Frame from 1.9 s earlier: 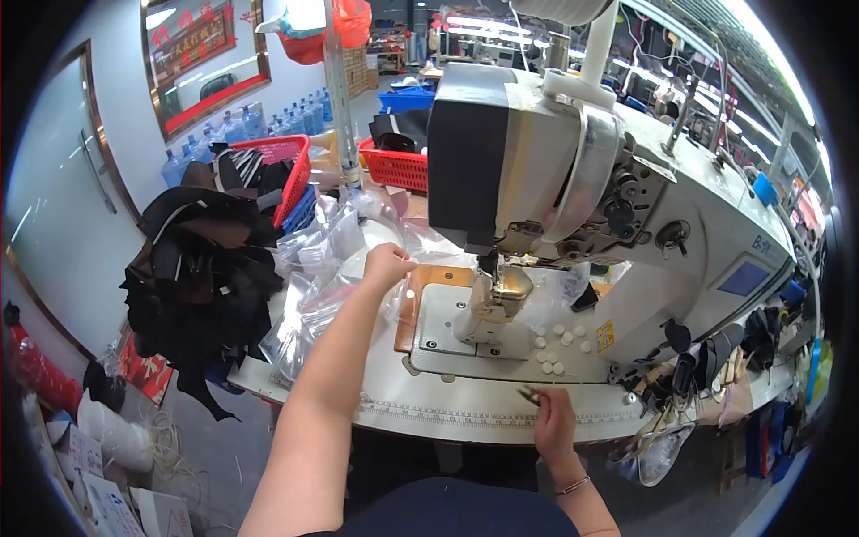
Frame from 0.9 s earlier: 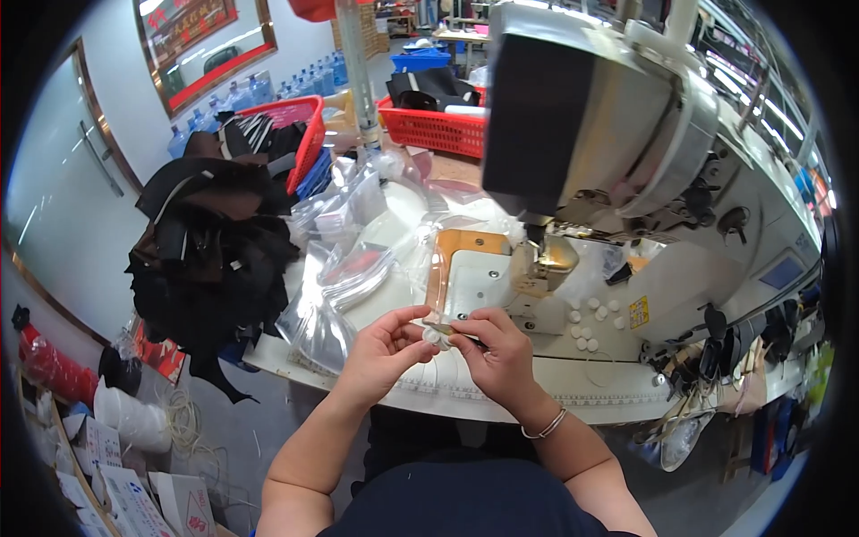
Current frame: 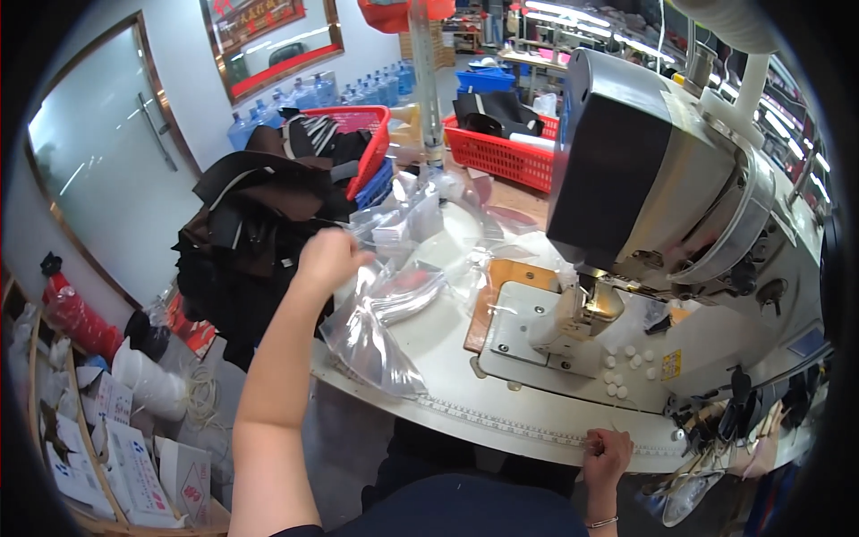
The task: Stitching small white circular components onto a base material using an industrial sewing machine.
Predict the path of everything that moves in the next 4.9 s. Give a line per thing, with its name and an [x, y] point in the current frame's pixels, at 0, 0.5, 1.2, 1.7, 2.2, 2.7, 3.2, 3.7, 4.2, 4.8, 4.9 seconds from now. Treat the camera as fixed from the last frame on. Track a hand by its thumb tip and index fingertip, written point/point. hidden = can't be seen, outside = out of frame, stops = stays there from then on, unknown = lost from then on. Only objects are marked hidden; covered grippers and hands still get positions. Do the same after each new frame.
thread snips: [595, 444] [582, 445] hidden hidden hidden hidden hidden hidden [581, 425] [543, 416] [542, 416]
clear plastic strip: hidden hidden [446, 468] [490, 396] [493, 398] [493, 403] [496, 409] [501, 403] [509, 411] [503, 414] [502, 414]
small white disc: hidden hidden hidden hidden hidden hidden hidden [640, 367] [593, 386] [504, 411] [503, 410]
left hand: [371, 262]/[354, 257] [363, 302]/[359, 296] [401, 453]/[410, 447] [488, 385]/[483, 370] [495, 408]/[493, 386] [494, 413]/[492, 391] [495, 412]/[501, 385] [496, 415]/[497, 383] [497, 415]/[505, 389] [497, 416]/[500, 395] [498, 416]/[500, 395]
right hand: [594, 440]/[595, 437] [584, 435]/[586, 430] [401, 325]/[391, 312] [639, 402]/[640, 400] [612, 385]/[619, 386] [615, 384]/[618, 377] [655, 360]/[657, 355] [648, 357]/[649, 354] [558, 425]/[559, 418] [513, 416]/[516, 414] [513, 416]/[515, 413]

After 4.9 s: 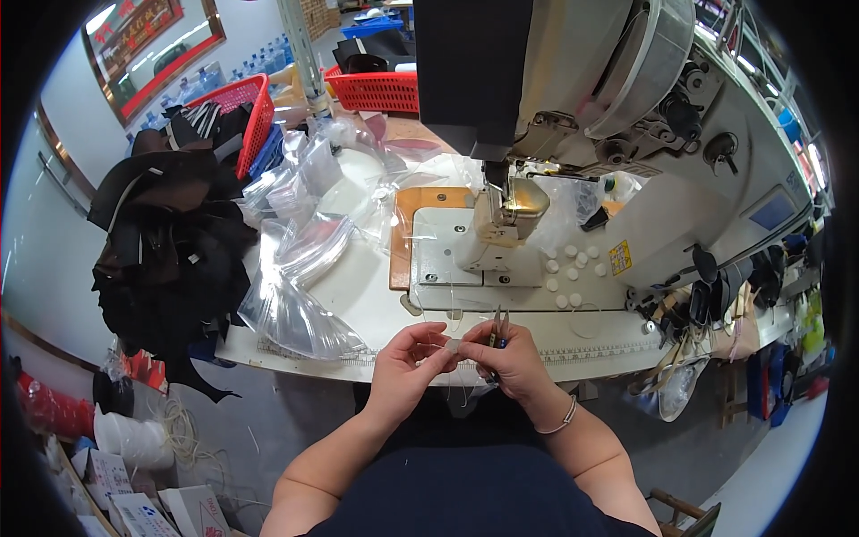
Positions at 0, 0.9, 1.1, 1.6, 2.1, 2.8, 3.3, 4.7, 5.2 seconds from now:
thread snips: [497, 341] [495, 344] [494, 343] [523, 336] [557, 274] [564, 256] [563, 253] [536, 281] [563, 244]
clear plastic strip: [452, 349] [448, 349] [449, 350] [471, 341] [481, 248] [506, 214] [500, 216] [498, 220] [508, 213]
small white disc: [452, 345] [448, 345] [449, 346] [471, 339] hidden hidden hidden hidden hidden
left hand: [448, 352]/[444, 329] [444, 350]/[439, 326] [446, 353]/[441, 329] [465, 342]/[464, 335] [464, 261]/[466, 228] [501, 194]/[511, 158] [495, 200]/[506, 159] [484, 205]/[479, 198] [490, 206]/[472, 204]
right hand: [464, 348]/[467, 345] [466, 347]/[462, 337] [461, 352]/[463, 338] [499, 323]/[490, 314] [543, 246]/[539, 253] [558, 223]/[563, 236] [560, 222]/[562, 235] [529, 252]/[533, 234] [561, 231]/[550, 214]

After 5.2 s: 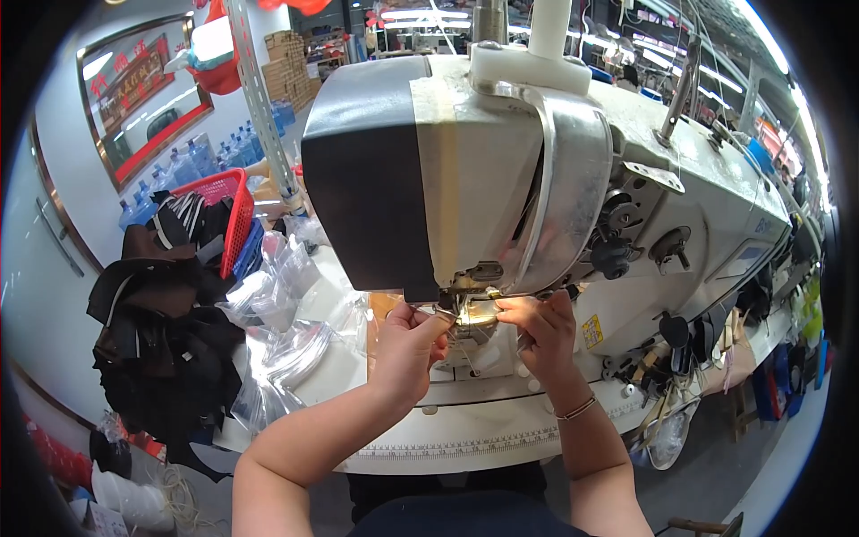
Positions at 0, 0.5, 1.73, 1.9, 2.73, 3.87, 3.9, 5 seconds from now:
thread snips: [523, 340] hidden hidden hidden [522, 354] [547, 340] [540, 354] hidden
left hand: [449, 314]/[432, 313] [444, 300]/[443, 282] [448, 316]/[434, 304] [422, 294]/[394, 266] [447, 319]/[445, 322] [442, 310]/[449, 310] [443, 309]/[450, 311] [443, 318]/[441, 319]
right hand: [522, 325]/[507, 315] [539, 316]/[532, 306] [511, 314]/[490, 304] [512, 310]/[490, 300] [518, 334]/[507, 327] [524, 328]/[518, 317] [522, 337]/[518, 325] [524, 314]/[498, 306]

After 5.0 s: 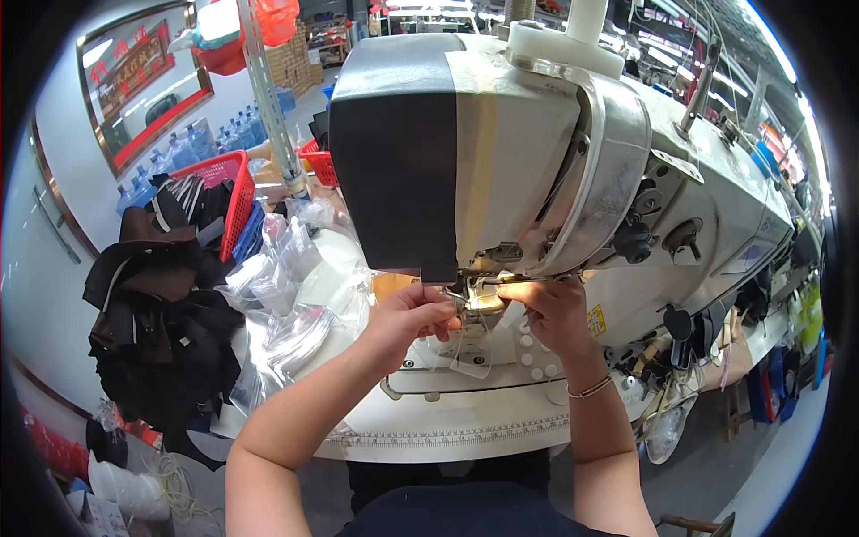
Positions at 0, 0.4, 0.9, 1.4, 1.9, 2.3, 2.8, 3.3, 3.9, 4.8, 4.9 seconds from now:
thread snips: hidden hidden hidden hidden [391, 369] [373, 386] [384, 397] [397, 408] [402, 409] [525, 407] [514, 409]
clear plastic strip: [472, 306] [477, 308] [480, 306] [453, 295] [354, 371] [361, 389] [373, 406] [388, 417] [393, 418] [374, 271] [367, 273]
small white disc: hidden hidden hidden hidden [354, 370] [361, 389] [377, 405] [388, 417] [393, 418] hidden hidden
left hand: [449, 305]/[446, 306] [455, 305]/[450, 312] [464, 311]/[456, 315] [434, 284]/[432, 277] [345, 382]/[344, 359] [354, 401]/[354, 377] [365, 421]/[378, 421] [382, 429]/[392, 431] [384, 432]/[395, 431] [375, 262]/[372, 261] [364, 263]/[362, 262]
right hand: [529, 303]/[505, 294] [526, 297]/[513, 284] [517, 276]/[507, 264] [530, 277]/[528, 269] [383, 390]/[383, 343] [385, 394]/[375, 378] [466, 460]/[476, 442] [409, 424]/[404, 407] [412, 422]/[409, 409] [516, 411]/[518, 399] [505, 413]/[506, 401]

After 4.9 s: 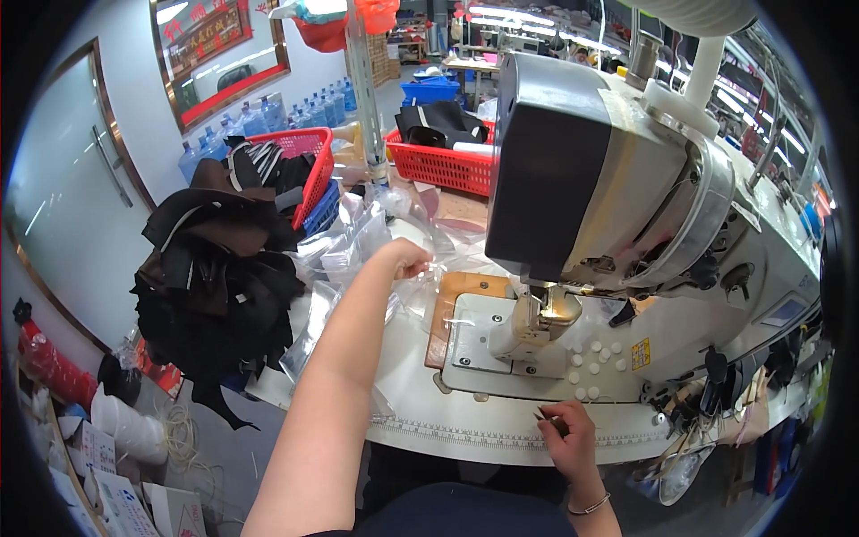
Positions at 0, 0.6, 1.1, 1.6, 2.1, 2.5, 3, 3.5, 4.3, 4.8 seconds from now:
thread snips: [553, 422] [519, 416] [461, 367] [479, 373] [563, 438] [561, 434] [490, 416] hidden hidden hidden
clear plastic strip: [432, 268] [443, 237] hidden hidden hidden hidden hidden hidden hidden hidden
clear plastic strip: hidden hidden hidden hidden hidden hidden hidden [319, 310] [391, 393] [450, 388]
left hand: [432, 258]/[429, 257] [439, 241]/[450, 234] [419, 354]/[427, 314] [426, 307]/[426, 280] [452, 265]/[447, 260] [330, 307]/[305, 298] [330, 345]/[327, 339] [327, 345]/[328, 327] [382, 379]/[383, 371] [430, 403]/[431, 398]
right hand: [543, 425]/[547, 413] [497, 418]/[505, 397] [448, 374]/[458, 361] [457, 375]/[467, 352] [546, 437]/[553, 425] [559, 430]/[564, 420] [478, 414]/[478, 405] [326, 287]/[341, 275] [503, 407]/[503, 404] [565, 378]/[572, 372]

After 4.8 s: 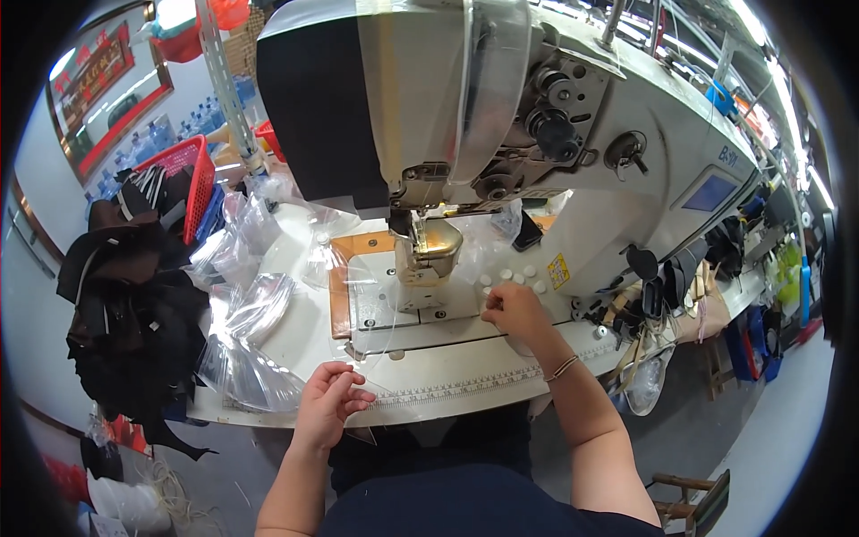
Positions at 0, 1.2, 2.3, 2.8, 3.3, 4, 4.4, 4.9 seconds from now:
clear plastic strip: [362, 354] [367, 360] [382, 382] stops
small white disc: hidden [516, 283] [384, 382] stops
left hand: [347, 375]/[347, 369] [357, 377]/[353, 355] [376, 385]/[377, 375] [376, 385]/[379, 382] [372, 383]/[373, 378] [371, 383]/[368, 380] stops
right hand: [486, 315]/[491, 307] [523, 285]/[525, 278] [391, 381]/[393, 377] stops

